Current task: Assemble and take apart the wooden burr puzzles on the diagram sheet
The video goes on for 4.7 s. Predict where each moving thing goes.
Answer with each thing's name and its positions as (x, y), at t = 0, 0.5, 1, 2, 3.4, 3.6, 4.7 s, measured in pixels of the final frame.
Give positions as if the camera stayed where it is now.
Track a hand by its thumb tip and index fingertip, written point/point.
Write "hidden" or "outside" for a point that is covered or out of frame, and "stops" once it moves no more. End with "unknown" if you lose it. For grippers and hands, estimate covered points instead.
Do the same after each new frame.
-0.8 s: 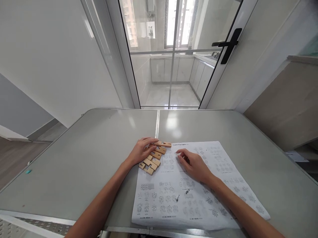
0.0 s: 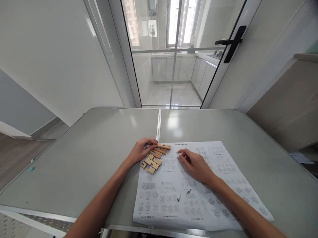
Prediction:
left hand: (157, 145)/(158, 145) (155, 149)/(159, 145) (150, 156)/(158, 144) (151, 154)/(159, 143) (154, 154)/(158, 146) (154, 155)/(158, 146) (157, 154)/(155, 143)
right hand: (181, 156)/(178, 155) (181, 156)/(178, 155) (181, 156)/(178, 155) (181, 156)/(178, 156) (181, 156)/(177, 154) (177, 155)/(173, 147) (166, 151)/(166, 147)

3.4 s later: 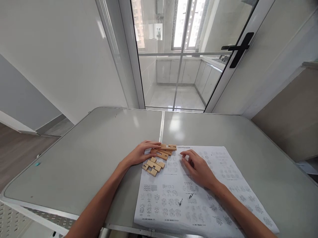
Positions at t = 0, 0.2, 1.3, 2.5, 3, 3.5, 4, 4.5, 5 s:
dark slotted wooden slat: (168, 147) (168, 148) (163, 148) (154, 143) (164, 149) (166, 149) (168, 149) (168, 149) (175, 151)
dark slotted wooden slat: (164, 151) (164, 151) (164, 152) (169, 148) (165, 151) (166, 151) (168, 151) (168, 151) (175, 153)
dark slotted wooden slat: (160, 155) (160, 155) (162, 156) (168, 150) (164, 152) (166, 153) (168, 153) (168, 153) (175, 154)
left hand: (157, 156)/(162, 147) (157, 156)/(162, 147) (160, 156)/(159, 144) (151, 142)/(151, 142) (159, 144)/(159, 144) (162, 144)/(160, 144) (165, 143)/(163, 144) (165, 144)/(163, 145) (161, 140)/(161, 143)
right hand: (184, 159)/(180, 157) (181, 158)/(176, 150) (170, 153)/(169, 149) (173, 152)/(171, 147) (172, 154)/(170, 147) (171, 155)/(168, 148) (169, 155)/(168, 147) (168, 154)/(167, 148) (179, 156)/(176, 152)

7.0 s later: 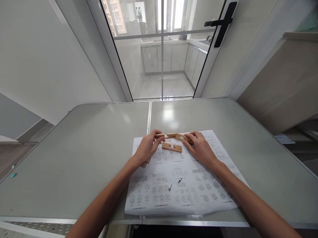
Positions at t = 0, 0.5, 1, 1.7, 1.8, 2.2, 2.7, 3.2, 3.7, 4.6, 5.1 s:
dark slotted wooden slat: (160, 136) (166, 132) (171, 134) (176, 140) (176, 141) (175, 144) (175, 145) (175, 146) (175, 146) (175, 146) (174, 143)
dark slotted wooden slat: (181, 138) (182, 138) (185, 132) (183, 133) (183, 134) (178, 138) (179, 139) stops
left hand: (164, 137)/(164, 138) (162, 132)/(166, 135) (167, 138)/(169, 138) (174, 144)/(175, 145) (174, 144)/(175, 146) (174, 144)/(174, 146) (174, 144)/(172, 148) (174, 146)/(172, 149) (174, 146)/(172, 150) (173, 145)/(172, 149) (170, 143)/(169, 146)
right hand: (184, 141)/(182, 136) (183, 141)/(182, 138) (188, 134)/(183, 137) (186, 139)/(180, 130) (186, 141)/(179, 130) (183, 146)/(175, 133) (184, 147)/(178, 134) (185, 148)/(178, 135) (186, 148)/(178, 136) (184, 149)/(177, 135) (182, 142)/(181, 149)

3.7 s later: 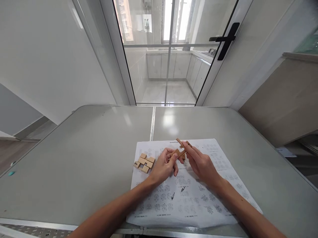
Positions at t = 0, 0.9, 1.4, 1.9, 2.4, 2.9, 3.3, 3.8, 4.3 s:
dark slotted wooden slat: (180, 152) (180, 152) (180, 149) (180, 150) (182, 148) (182, 148) (172, 142) (180, 145) (195, 151)
dark slotted wooden slat: (183, 145) (182, 146) (184, 147) (185, 147) (180, 151) (179, 150) (171, 145) (177, 147) (190, 164)
left hand: (179, 152)/(177, 156) (179, 151)/(176, 155) (176, 148)/(173, 152) (177, 149)/(175, 153) (179, 150)/(177, 156) (179, 150)/(179, 154) (170, 144)/(171, 151) (177, 148)/(176, 154) (189, 161)/(186, 164)
right hand: (190, 155)/(183, 142) (188, 155)/(182, 141) (188, 149)/(186, 156) (188, 151)/(186, 154) (184, 152)/(183, 156) (184, 153)/(182, 155) (183, 151)/(183, 149) (185, 149)/(184, 150) (197, 142)/(195, 146)

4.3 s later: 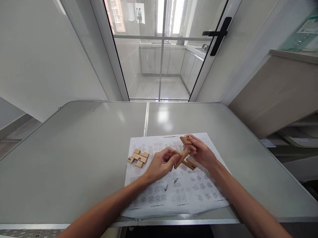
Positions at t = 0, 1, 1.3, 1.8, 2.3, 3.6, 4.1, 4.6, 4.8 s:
dark slotted wooden slat: (187, 145) (188, 150) (181, 156) (179, 156) (178, 155) (190, 131) (196, 131) (199, 134) (199, 134)
dark slotted wooden slat: (182, 158) (179, 159) (178, 156) (178, 155) (178, 154) (189, 132) (195, 131) (201, 134) (201, 134)
dark slotted wooden slat: (188, 164) (188, 164) (189, 161) (186, 160) (182, 157) (190, 133) (195, 131) (200, 134) (200, 134)
left hand: (181, 155)/(178, 159) (181, 152)/(178, 158) (179, 151)/(178, 156) (176, 150)/(174, 154) (174, 148)/(170, 152) (169, 144)/(169, 145) (172, 149)/(172, 149) (179, 160)/(178, 162) (170, 163)/(171, 161)
right hand: (189, 137)/(186, 141) (187, 141)/(184, 144) (183, 144)/(179, 148) (180, 146)/(177, 150) (178, 148)/(176, 151) (194, 133)/(195, 134) (199, 131)/(200, 134) (174, 154)/(171, 152) (174, 152)/(171, 153)

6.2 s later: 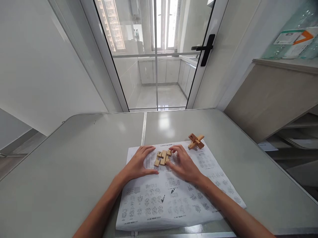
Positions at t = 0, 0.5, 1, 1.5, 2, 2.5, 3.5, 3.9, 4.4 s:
pale notched wooden block: (168, 155) (169, 157) (170, 156) (163, 175) (169, 158) (175, 150) (167, 155) (167, 157) (164, 159)
pale notched wooden block: (158, 159) (157, 162) (156, 158) (160, 159) (161, 162) (158, 153) (160, 152) (164, 155) (163, 156)
left hand: (159, 173)/(158, 148) (159, 173)/(158, 156) (160, 168)/(156, 150) (162, 166)/(163, 153) (163, 163)/(162, 162) (161, 156)/(162, 158) (163, 157)/(164, 158) (166, 162)/(165, 164) (166, 162)/(166, 165)
right hand: (168, 160)/(168, 150) (168, 164)/(168, 151) (166, 164)/(169, 147) (164, 194)/(158, 166) (163, 171)/(164, 153) (173, 154)/(169, 148) (174, 153)/(166, 151) (171, 153)/(166, 161) (169, 156)/(165, 157)

